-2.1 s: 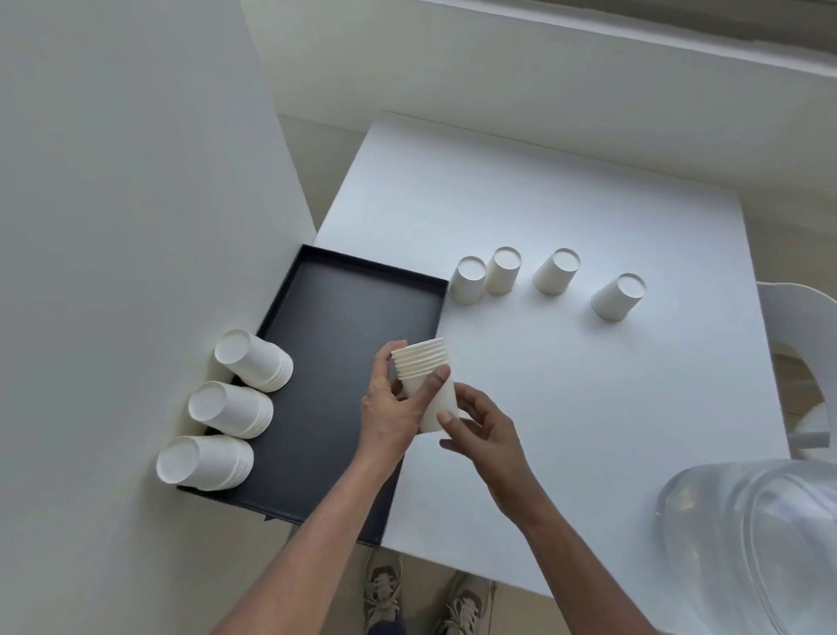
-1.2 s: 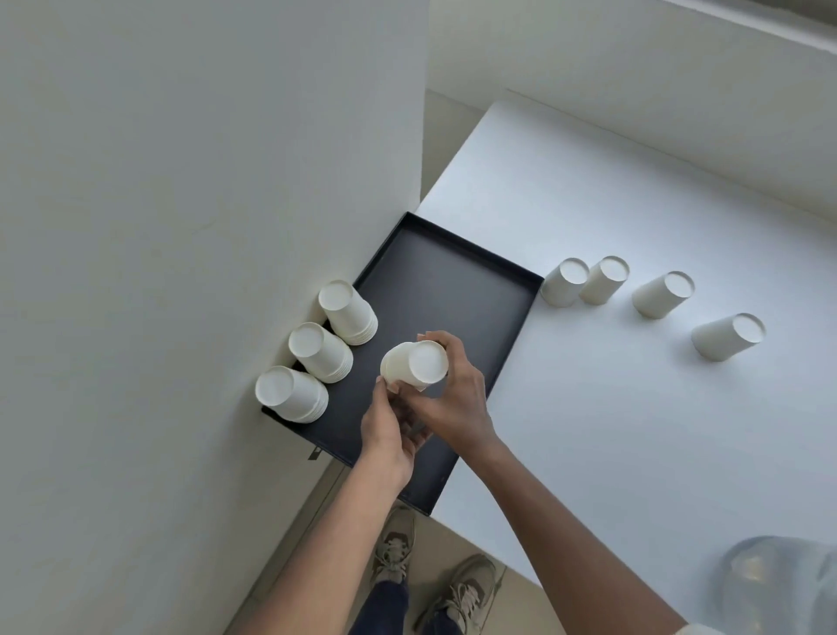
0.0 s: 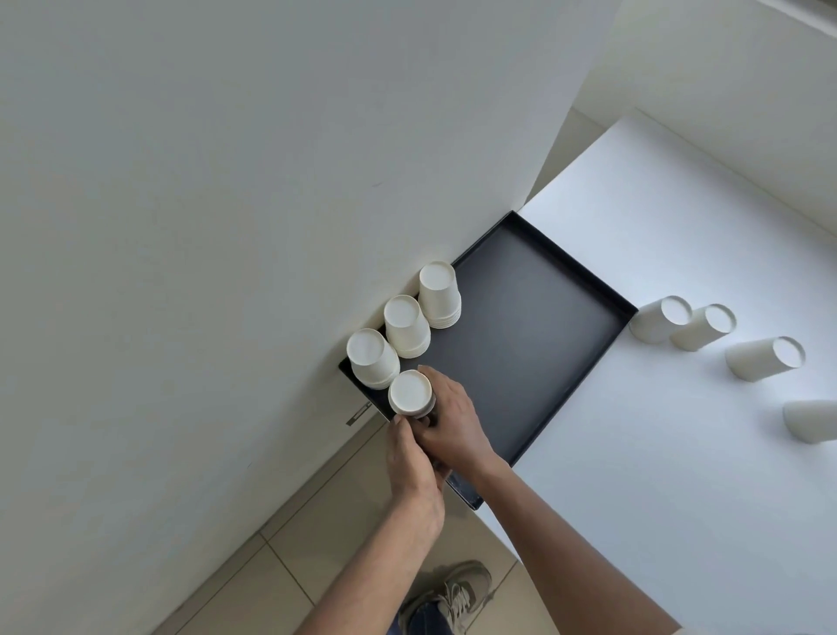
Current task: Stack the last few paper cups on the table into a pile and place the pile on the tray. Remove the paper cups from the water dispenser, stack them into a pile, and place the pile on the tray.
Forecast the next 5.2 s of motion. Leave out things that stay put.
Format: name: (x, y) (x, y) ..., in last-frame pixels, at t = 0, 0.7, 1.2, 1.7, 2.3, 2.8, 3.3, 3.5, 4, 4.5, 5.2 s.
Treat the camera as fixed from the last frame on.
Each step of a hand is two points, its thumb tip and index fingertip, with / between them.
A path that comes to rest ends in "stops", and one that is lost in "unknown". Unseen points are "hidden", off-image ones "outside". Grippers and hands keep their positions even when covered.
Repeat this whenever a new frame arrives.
stack of white paper cups: (412, 394) (394, 390) stops
white paper cup: (660, 319) (660, 319) (660, 319) (660, 319) (660, 319) (662, 363) (718, 449) (733, 460) (735, 470) (713, 471) (715, 467)
white paper cup: (705, 327) (705, 327) (705, 327) (705, 327) (705, 327) (705, 327) (705, 327) (705, 327) (698, 358) (704, 390) (736, 420)
left hand: (403, 416)/(424, 406) (435, 441)/(434, 434) (561, 383)/(565, 377) (679, 424)/(678, 414) (695, 362)/(708, 317) (686, 378)/(685, 346) (714, 448)/(706, 418) (707, 377)/(709, 337) (710, 372)/(723, 343) (754, 395)/(724, 364) (784, 422)/(741, 390)
right hand: (406, 414)/(412, 392) (433, 434)/(462, 376) (589, 424)/(616, 401) (711, 471)/(725, 461) (747, 460)/(750, 452) (725, 464)/(733, 455) (743, 425)/(759, 436) (742, 437)/(782, 449) (730, 455)/(782, 459) (706, 461)/(754, 452) (706, 453)/(764, 441)

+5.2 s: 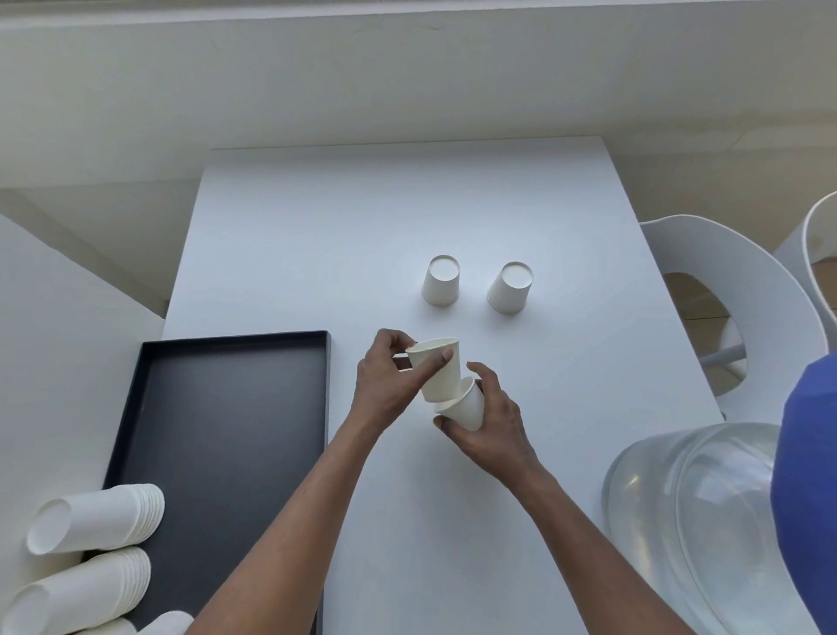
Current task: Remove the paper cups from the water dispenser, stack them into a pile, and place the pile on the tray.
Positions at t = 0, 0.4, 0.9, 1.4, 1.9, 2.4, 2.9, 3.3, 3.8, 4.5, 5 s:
white paper cup: (464, 408) (469, 398) (486, 404) (496, 403) (479, 408) (482, 412) (489, 408) (470, 408) (434, 391) (414, 402) (420, 416)
white paper cup: (437, 368) (461, 378) (482, 385) (491, 385) (473, 393) (478, 397) hidden hidden hidden hidden hidden
white paper cup: (441, 280) (441, 280) (441, 280) (451, 305) (456, 347) (462, 365) (486, 389) (480, 382) (443, 373) (419, 384) (426, 400)
white paper cup: (510, 287) (510, 287) (510, 287) (510, 287) (510, 287) (510, 287) (510, 287) (510, 287) (510, 287) (499, 296) (472, 344)
left hand: (448, 353)/(415, 347) (465, 369)/(460, 388) (457, 305)/(436, 265) (447, 309)/(455, 287) (467, 334)/(442, 330) (477, 367)/(454, 347) (490, 382)/(472, 364) (472, 440)/(471, 364) (463, 401)/(427, 348) (437, 409)/(401, 355) (442, 428)/(414, 372)
right hand: (436, 419)/(467, 364) (437, 399)/(472, 352) (461, 400)/(498, 357) (472, 400)/(509, 356) (454, 410)/(481, 362) (455, 414)/(492, 356) (462, 409)/(486, 374) (458, 393)/(479, 377) (483, 335)/(477, 336) (496, 304)/(501, 272) (461, 355)/(488, 326)

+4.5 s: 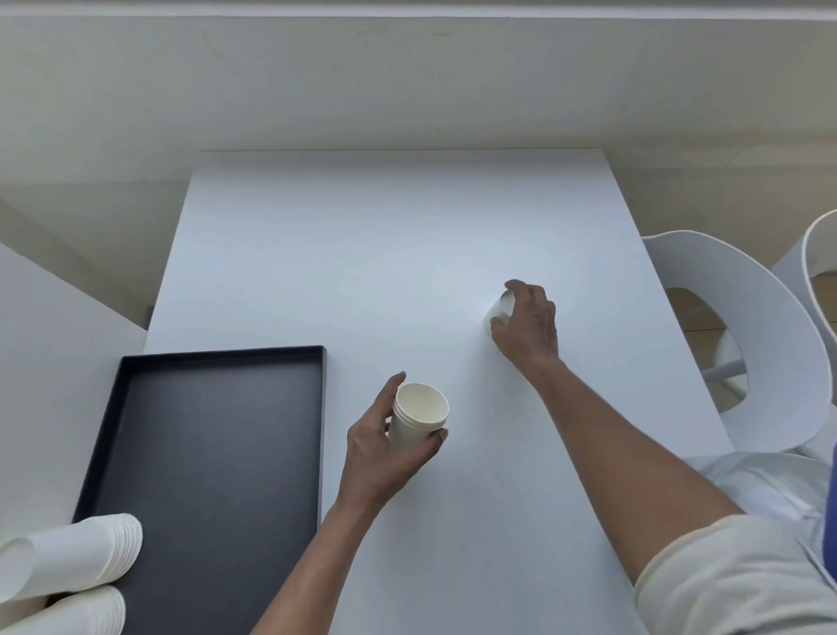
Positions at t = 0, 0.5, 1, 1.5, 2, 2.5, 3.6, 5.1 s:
white paper cup: (415, 422) (421, 441) (426, 486) (425, 497) (435, 513) (474, 567) outside outside
white paper cup: (421, 403) (429, 425) (428, 463) hidden hidden hidden hidden hidden
white paper cup: (502, 310) (477, 364) (448, 421) (445, 468) (451, 488) (488, 538) outside outside
left hand: (443, 433)/(404, 375) (448, 455)/(419, 394) (464, 486)/(438, 430) (467, 504)/(414, 423) (474, 527)/(419, 443) (523, 588)/(470, 509) outside outside
right hand: (502, 320)/(507, 286) (469, 376)/(497, 345) (433, 451)/(470, 401) (426, 480)/(467, 415) (433, 507)/(452, 449) (471, 572)/(492, 495) outside outside

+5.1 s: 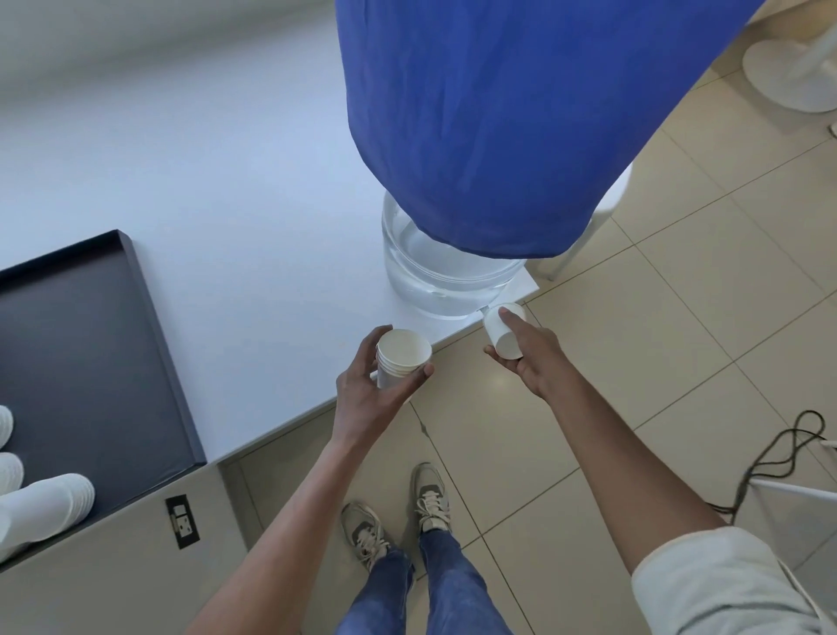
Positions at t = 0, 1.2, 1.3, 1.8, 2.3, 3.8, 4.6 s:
white paper cup: (398, 365) (236, 384) (228, 386) (196, 387) (166, 365) (6, 434) outside
white paper cup: (506, 330) (257, 339) (252, 351) (208, 350) (158, 338) hidden hidden
left hand: (431, 368)/(395, 330) (274, 377)/(231, 350) (264, 376)/(216, 349) (226, 366)/(166, 342) (138, 345)/(135, 343) (22, 464)/(77, 414) (24, 469)/(99, 420)
right hand: (497, 313)/(503, 328) (224, 365)/(243, 306) (219, 371)/(234, 318) (218, 318)/(200, 334) (178, 380)/(178, 356) (39, 453)/(10, 424) (83, 437)/(64, 393)

